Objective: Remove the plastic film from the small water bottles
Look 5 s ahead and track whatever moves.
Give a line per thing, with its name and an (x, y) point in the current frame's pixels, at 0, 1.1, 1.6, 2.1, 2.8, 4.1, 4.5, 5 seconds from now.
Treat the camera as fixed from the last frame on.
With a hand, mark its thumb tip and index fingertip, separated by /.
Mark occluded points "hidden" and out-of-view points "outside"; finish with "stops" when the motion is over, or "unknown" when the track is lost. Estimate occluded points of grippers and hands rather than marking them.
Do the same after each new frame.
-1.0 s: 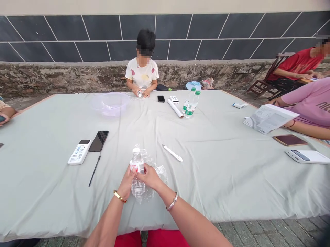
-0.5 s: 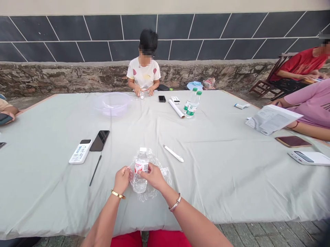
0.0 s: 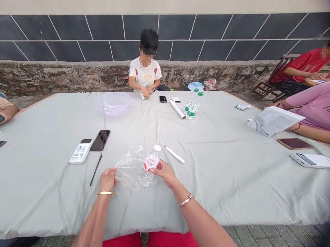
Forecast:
small water bottle with red label: (150, 166) (157, 141) (157, 141) (157, 141) (157, 141) (160, 143) (163, 118) (163, 110)
clear plastic film: (131, 169) (131, 195) (128, 177) (128, 167) (133, 181) (126, 157) (125, 154) (128, 138)
left hand: (117, 166)/(117, 170) (126, 184)/(124, 186) (118, 158)/(116, 156) (118, 158)/(115, 159) (127, 181)/(127, 182) (127, 148)/(123, 148) (127, 143)/(123, 145) (128, 129)/(125, 130)
right hand: (150, 169)/(150, 162) (133, 202)/(125, 171) (140, 190)/(133, 188) unknown

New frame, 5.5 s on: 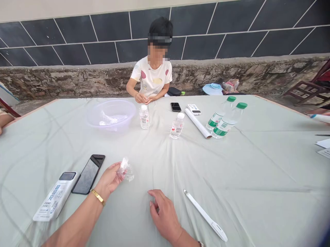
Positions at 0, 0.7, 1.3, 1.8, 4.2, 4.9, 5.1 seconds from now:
small water bottle with red label: (144, 117) (144, 117) (144, 117) (146, 116) outside outside outside
clear plastic film: (121, 145) (115, 119) (115, 119) (115, 119) hidden hidden hidden
clear plastic film: (144, 119) (144, 119) (144, 119) (146, 116) outside outside outside
white utility knife: (206, 215) (206, 215) hidden hidden (200, 213) (200, 238) (200, 238)
right hand: (153, 203)/(145, 193) (153, 202)/(146, 197) (146, 155)/(146, 150) (141, 125)/(150, 121) (207, 219)/(201, 209) (168, 242)/(169, 246) outside/(167, 238)

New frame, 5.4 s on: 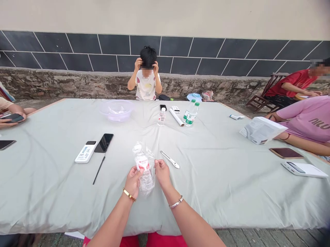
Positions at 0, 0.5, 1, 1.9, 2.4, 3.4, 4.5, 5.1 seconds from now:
small water bottle with red label: (143, 168) (141, 167) (138, 173) (143, 176) (140, 171) (127, 171) (136, 169) (141, 170)
clear plastic film: (145, 169) (146, 173) (145, 178) (151, 183) (151, 186) (143, 180) (142, 181) (140, 184)
left hand: (143, 168)/(142, 167) (139, 166)/(140, 166) (134, 164)/(140, 167) (144, 166)/(140, 162) (152, 176)/(151, 166) (123, 167)/(119, 176) (124, 163)/(122, 170) (125, 179)/(127, 166)
right hand: (154, 158)/(156, 165) (154, 169)/(155, 174) (160, 172)/(160, 175) (163, 175)/(161, 176) (164, 175)/(161, 173) (138, 168)/(139, 162) (134, 164)/(135, 163) (139, 170)/(141, 166)

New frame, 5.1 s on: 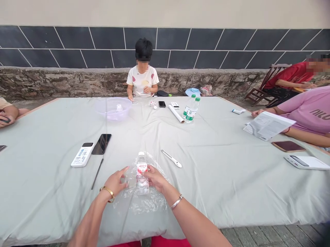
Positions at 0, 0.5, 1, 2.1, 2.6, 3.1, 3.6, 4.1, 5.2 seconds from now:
small water bottle with red label: (142, 173) (151, 163) (157, 149) (155, 148) (155, 148) (156, 146) (161, 115) (160, 114) (159, 111)
clear plastic film: (142, 187) (134, 191) (123, 185) (123, 171) (130, 173) (129, 169) (137, 169) (136, 169) (116, 115)
left hand: (125, 182)/(127, 167) (110, 184)/(118, 181) (100, 178)/(103, 181) (126, 158)/(122, 155) (132, 160)/(128, 160) (129, 153)/(126, 155) (138, 152)/(136, 157) (136, 154)/(134, 157) (115, 111)/(115, 110)
right hand: (140, 173)/(142, 168) (151, 168)/(150, 158) (154, 154)/(159, 146) (139, 181)/(132, 177) (138, 181)/(134, 169) (152, 152)/(155, 147) (157, 121)/(162, 119) (156, 125)/(162, 121) (145, 145)/(146, 140)

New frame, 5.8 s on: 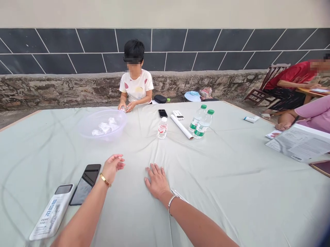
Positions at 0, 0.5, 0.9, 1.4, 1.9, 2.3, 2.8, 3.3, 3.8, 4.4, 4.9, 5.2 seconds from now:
small water bottle with red label: (124, 109) (124, 109) (124, 109) (124, 109) (124, 109) (124, 109) (124, 109) (124, 109) (124, 109) (124, 109) (127, 126) (106, 156)
clear plastic film: (135, 123) (135, 123) (135, 123) (135, 123) (135, 123) (135, 123) (135, 123) (135, 123) (135, 123) (135, 123) (135, 125) (132, 143)
left hand: (122, 157)/(121, 156) (127, 223)/(129, 227) (129, 221)/(128, 219) (127, 220)/(127, 219) (125, 222)/(126, 223) (125, 222)/(126, 222) (125, 221)/(125, 221) (124, 222)/(125, 221) (125, 223)/(126, 225) (126, 228)/(128, 233) (126, 231)/(127, 235) (128, 223)/(128, 223)
right hand: (145, 178)/(145, 168) (146, 177)/(145, 168) (146, 173)/(145, 165) (146, 172)/(146, 164) (146, 174)/(146, 165) (148, 178)/(147, 169) (152, 211)/(151, 194) (152, 210)/(150, 194) (145, 182)/(143, 176) (141, 140)/(147, 134) (137, 131)/(144, 128) (140, 149)/(145, 144)

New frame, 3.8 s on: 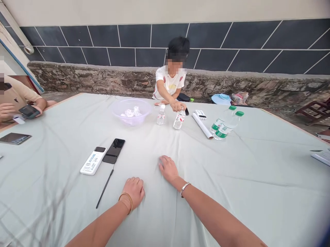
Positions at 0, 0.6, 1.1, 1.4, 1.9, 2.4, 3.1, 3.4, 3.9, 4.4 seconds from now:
small water bottle with red label: (161, 115) (161, 115) (161, 112) (161, 124) (142, 216) outside outside outside outside outside
clear plastic film: (161, 116) (161, 116) (162, 113) (161, 124) (145, 208) outside outside outside outside outside
white utility knife: (189, 178) (189, 178) (189, 178) (189, 178) (189, 178) (189, 178) (190, 193) (174, 184) (204, 200) (221, 220)
left hand: (141, 187)/(141, 189) (141, 192)/(141, 195) (139, 196)/(140, 198) (143, 188)/(143, 189) (144, 181)/(145, 181) (150, 194)/(154, 194) (158, 197)/(147, 185) (160, 199)/(149, 185) (152, 193)/(152, 184) (158, 196)/(157, 191)
right hand: (161, 163)/(159, 159) (161, 130)/(167, 127) (159, 122)/(165, 121) (159, 137)/(164, 135) (159, 195)/(157, 191) (155, 211)/(152, 208) (191, 196)/(189, 193) (174, 182)/(171, 178) (206, 200)/(202, 195) (162, 196)/(167, 209)

